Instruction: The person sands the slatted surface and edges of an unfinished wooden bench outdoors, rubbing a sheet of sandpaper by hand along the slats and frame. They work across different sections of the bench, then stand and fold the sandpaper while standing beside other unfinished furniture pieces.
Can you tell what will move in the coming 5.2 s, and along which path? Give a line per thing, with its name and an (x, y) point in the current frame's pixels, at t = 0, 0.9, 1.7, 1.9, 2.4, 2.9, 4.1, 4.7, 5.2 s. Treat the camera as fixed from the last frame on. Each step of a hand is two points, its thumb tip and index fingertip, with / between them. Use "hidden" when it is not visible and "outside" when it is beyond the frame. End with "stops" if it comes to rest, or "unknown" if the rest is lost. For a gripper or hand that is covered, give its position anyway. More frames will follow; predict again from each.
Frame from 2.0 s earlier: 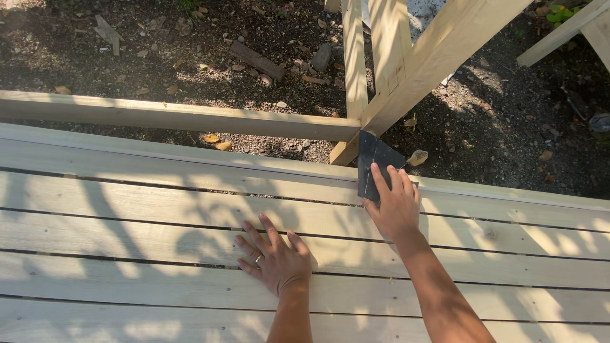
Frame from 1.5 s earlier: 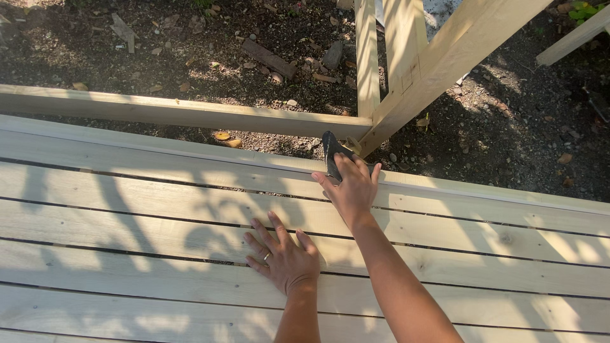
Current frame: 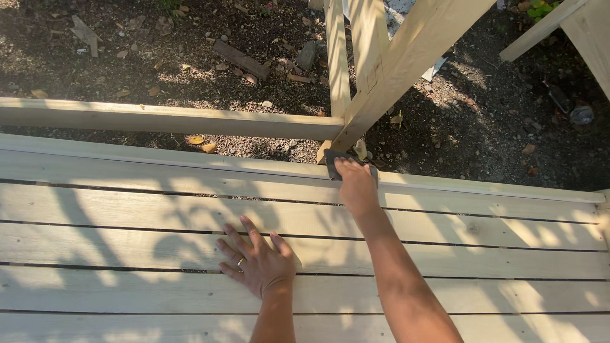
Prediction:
dark sandpaper sheet: (349, 166) (324, 166) (430, 178) (391, 177) (428, 194) (336, 169) (386, 179) (357, 172) (336, 172)
right hand: (345, 176)/(335, 160) (327, 191)/(313, 166) (418, 198)/(417, 171) (371, 201)/(377, 172) (405, 203)/(413, 181) (300, 193)/(323, 164) (362, 199)/(366, 180) (331, 171)/(332, 166) (313, 184)/(317, 159)

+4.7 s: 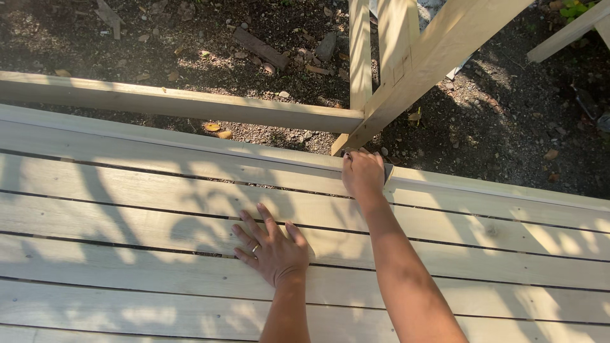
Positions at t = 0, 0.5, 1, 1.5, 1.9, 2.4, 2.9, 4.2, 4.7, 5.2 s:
dark sandpaper sheet: (374, 167) (354, 165) (374, 163) (284, 146) (436, 175) (389, 166) (383, 169) (352, 165) (473, 182) (320, 153)
right hand: (348, 164)/(349, 160) (329, 177)/(335, 152) (354, 175)/(357, 151) (263, 167)/(263, 139) (403, 186)/(412, 165) (364, 181)/(371, 158) (357, 183)/(362, 161) (322, 182)/(330, 156) (442, 183)/(449, 169) (300, 168)/(299, 143)

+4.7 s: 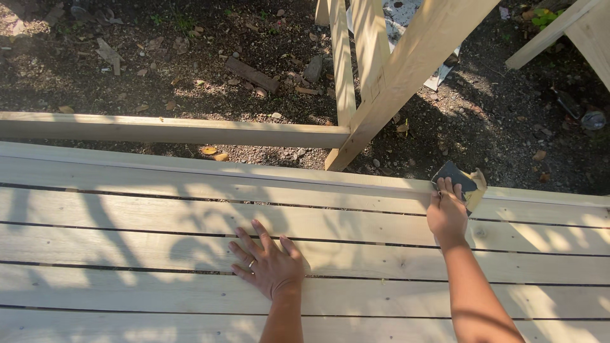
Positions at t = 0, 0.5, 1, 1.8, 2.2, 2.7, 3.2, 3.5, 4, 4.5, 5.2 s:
dark sandpaper sheet: (458, 187) (310, 168) (359, 235) (194, 229) hidden hidden hidden hidden hidden hidden hidden
left hand: (283, 238)/(254, 222) (283, 239)/(253, 223) (283, 237)/(253, 220) outside outside unknown
right hand: (429, 189)/(434, 175) (291, 183)/(289, 160) (334, 254)/(340, 227) (192, 251)/(187, 216) unknown

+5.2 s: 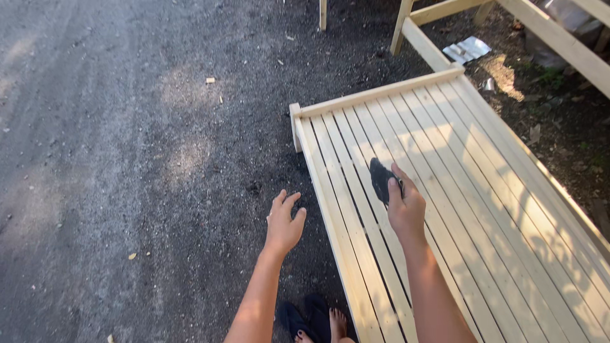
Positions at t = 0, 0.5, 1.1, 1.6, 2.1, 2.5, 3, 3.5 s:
dark sandpaper sheet: (383, 180) (328, 181) (279, 134) (341, 123) (420, 172) (458, 168) (456, 194) outside
left hand: (304, 211)/(297, 194) (278, 224)/(272, 212) (258, 156)/(256, 142) (313, 118)/(314, 89) (416, 168)/(421, 157) (453, 156)/(452, 150) (461, 183)/(463, 177) outside
right hand: (392, 180)/(394, 164) (334, 180)/(334, 168) (285, 146)/(284, 123) (345, 134)/(356, 109) (437, 178)/(443, 172) (471, 179)/(487, 176) (460, 212)/(473, 208) outside

